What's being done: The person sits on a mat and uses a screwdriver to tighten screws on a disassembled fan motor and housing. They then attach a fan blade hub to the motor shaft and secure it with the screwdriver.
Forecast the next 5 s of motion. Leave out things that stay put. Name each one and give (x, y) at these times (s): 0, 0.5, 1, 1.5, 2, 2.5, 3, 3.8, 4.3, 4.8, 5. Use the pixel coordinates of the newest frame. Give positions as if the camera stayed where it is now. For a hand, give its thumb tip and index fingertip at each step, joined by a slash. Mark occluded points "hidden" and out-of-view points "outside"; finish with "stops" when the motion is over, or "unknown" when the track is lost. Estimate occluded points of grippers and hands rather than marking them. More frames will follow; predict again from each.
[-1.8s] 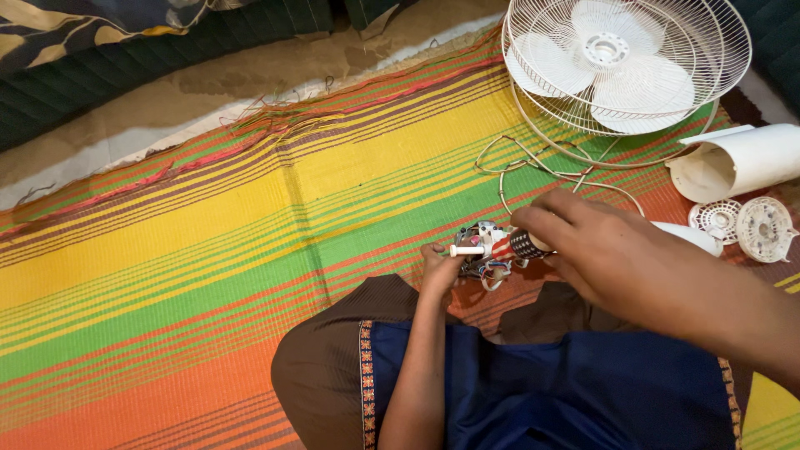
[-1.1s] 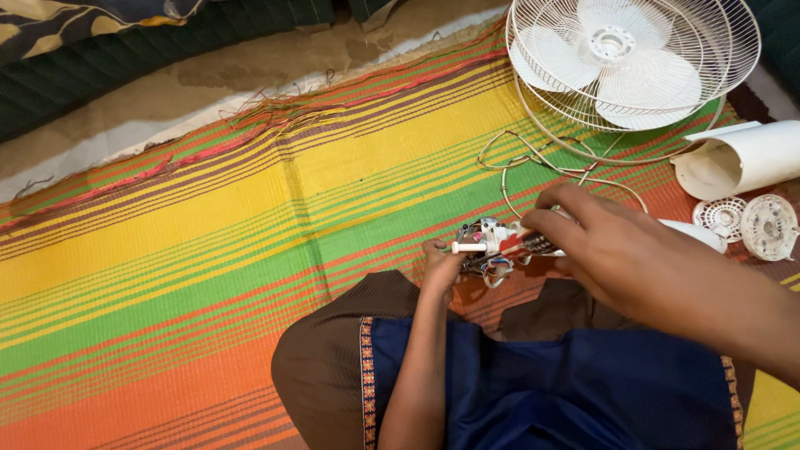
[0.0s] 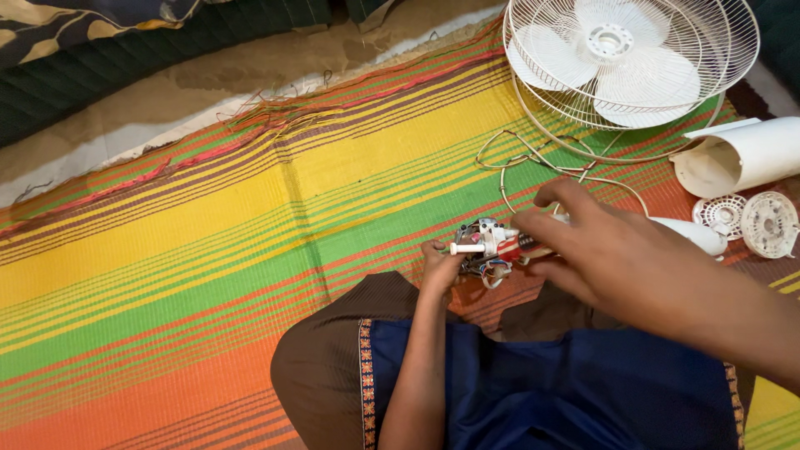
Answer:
right hand: (537, 279)/(524, 224) (533, 270)/(535, 211) (535, 262)/(581, 233) (564, 272)/(544, 223) (547, 266)/(514, 224) (523, 268)/(524, 214) (520, 264)/(552, 233) (514, 265)/(521, 223) (533, 282)/(565, 248) (572, 277)/(516, 225) (523, 260)/(565, 234)

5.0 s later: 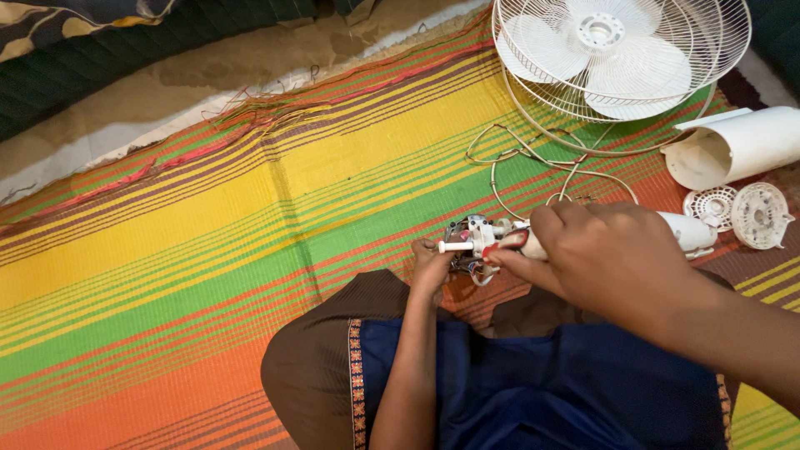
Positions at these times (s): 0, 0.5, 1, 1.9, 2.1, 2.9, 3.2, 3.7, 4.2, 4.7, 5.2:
stars-and-stripes handled screwdriver: (504, 245) (502, 247) (495, 250) (507, 250) (500, 250) (503, 255) (501, 263) (492, 244) (489, 247) (497, 250) (498, 252)
right hand: (511, 260)/(554, 233) (523, 272)/(552, 231) (547, 275)/(505, 238) (516, 272)/(517, 218) (552, 278)/(509, 236) (500, 272)/(542, 249) (522, 296)/(504, 249) (495, 261)/(504, 218) (486, 255)/(532, 245) (498, 270)/(540, 242) (548, 270)/(534, 222)

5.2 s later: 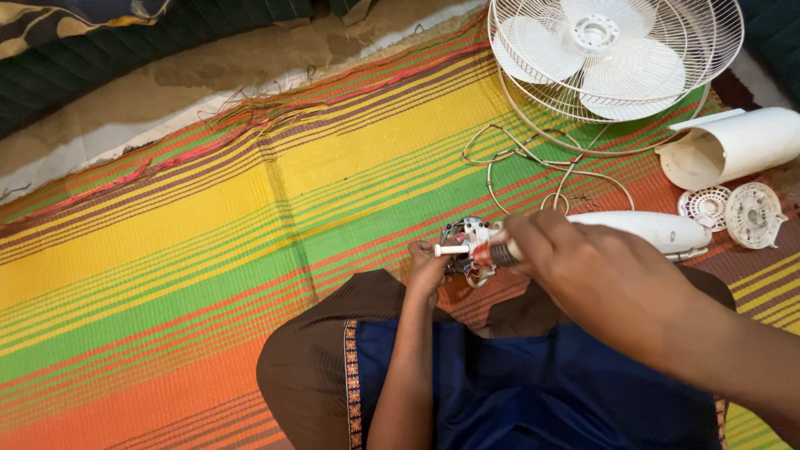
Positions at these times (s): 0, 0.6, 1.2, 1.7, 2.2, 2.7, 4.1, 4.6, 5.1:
stars-and-stripes handled screwdriver: (492, 254) (497, 248) (501, 242) (497, 254) (603, 259) (592, 281) (495, 272) (494, 268) (495, 257)
left hand: (454, 242)/(430, 243) (453, 238)/(428, 242) (453, 240)/(429, 241) (453, 239)/(428, 243) (443, 236)/(423, 241) (438, 234)/(434, 230) (448, 246)/(440, 240) stops
right hand: (541, 272)/(528, 225) (503, 264)/(543, 238) (512, 264)/(556, 239) (530, 268)/(521, 227) (642, 268)/(661, 244) (634, 300)/(640, 263) (541, 302)/(517, 257) (536, 292)/(512, 246) (536, 283)/(513, 231)

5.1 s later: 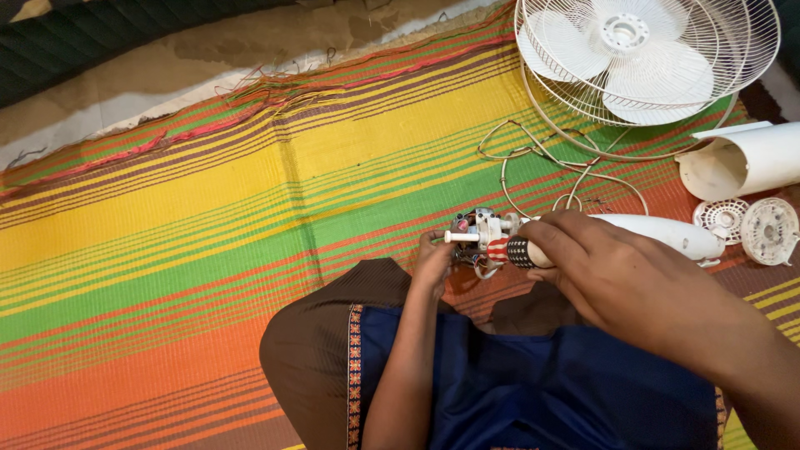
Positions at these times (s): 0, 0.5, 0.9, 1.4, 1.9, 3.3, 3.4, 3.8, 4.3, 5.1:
stars-and-stripes handled screwdriver: (508, 251) (509, 252) (503, 243) (509, 230) (507, 237) (503, 245) (502, 245) (508, 248) stops
right hand: (548, 280)/(529, 226) (554, 279)/(533, 232) (553, 261)/(517, 208) (507, 232)/(560, 217) (523, 233)/(570, 224) (519, 240)/(571, 237) (514, 247)/(543, 222) (530, 276)/(562, 242) (543, 273)/(529, 222) (510, 259)/(543, 219)

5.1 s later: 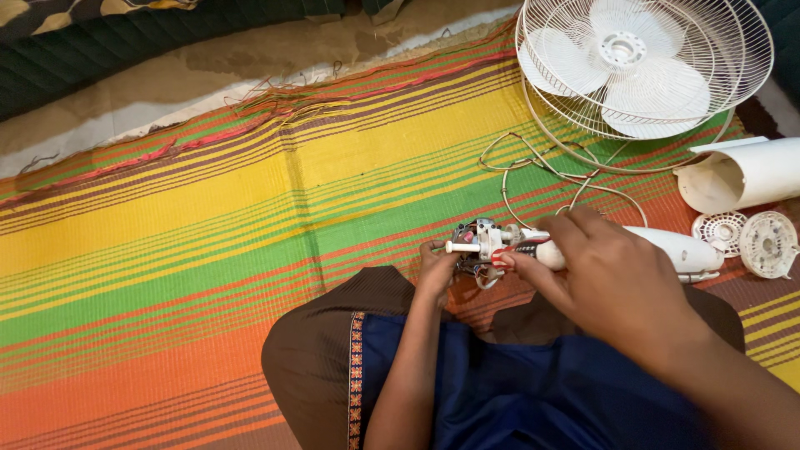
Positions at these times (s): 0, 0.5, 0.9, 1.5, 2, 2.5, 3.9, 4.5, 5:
right hand: (513, 265)/(545, 227) (517, 261)/(568, 240) (547, 280)/(536, 232) (549, 292)/(533, 229) (503, 256)/(529, 227) (500, 266)/(527, 233) (504, 258)/(543, 225) (522, 300)/(534, 228) (525, 252)/(576, 236)

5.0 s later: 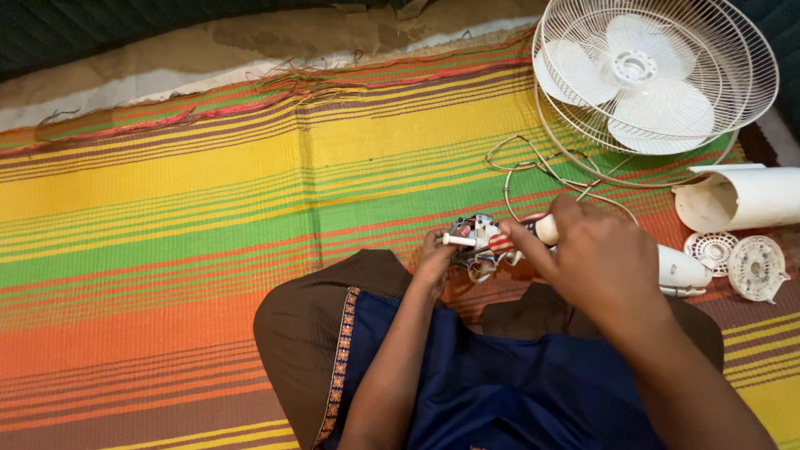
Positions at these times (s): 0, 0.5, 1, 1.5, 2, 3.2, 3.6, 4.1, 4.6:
stars-and-stripes handled screwdriver: (509, 239) (509, 241) (506, 238) (610, 275) (550, 285) (530, 278) stops
left hand: (460, 237)/(451, 228) (457, 235)/(450, 228) (462, 230)/(452, 225) (457, 230)/(453, 225) (443, 227)/(447, 226) (440, 227)/(447, 224) (444, 219)/(455, 222) stops
right hand: (518, 233)/(568, 223) (506, 236)/(555, 232) (512, 225)/(554, 226) (645, 261)/(646, 255) (585, 279)/(583, 269) (589, 270)/(599, 222) (560, 258)/(566, 213) (557, 255)/(562, 217) (557, 257)/(563, 220)

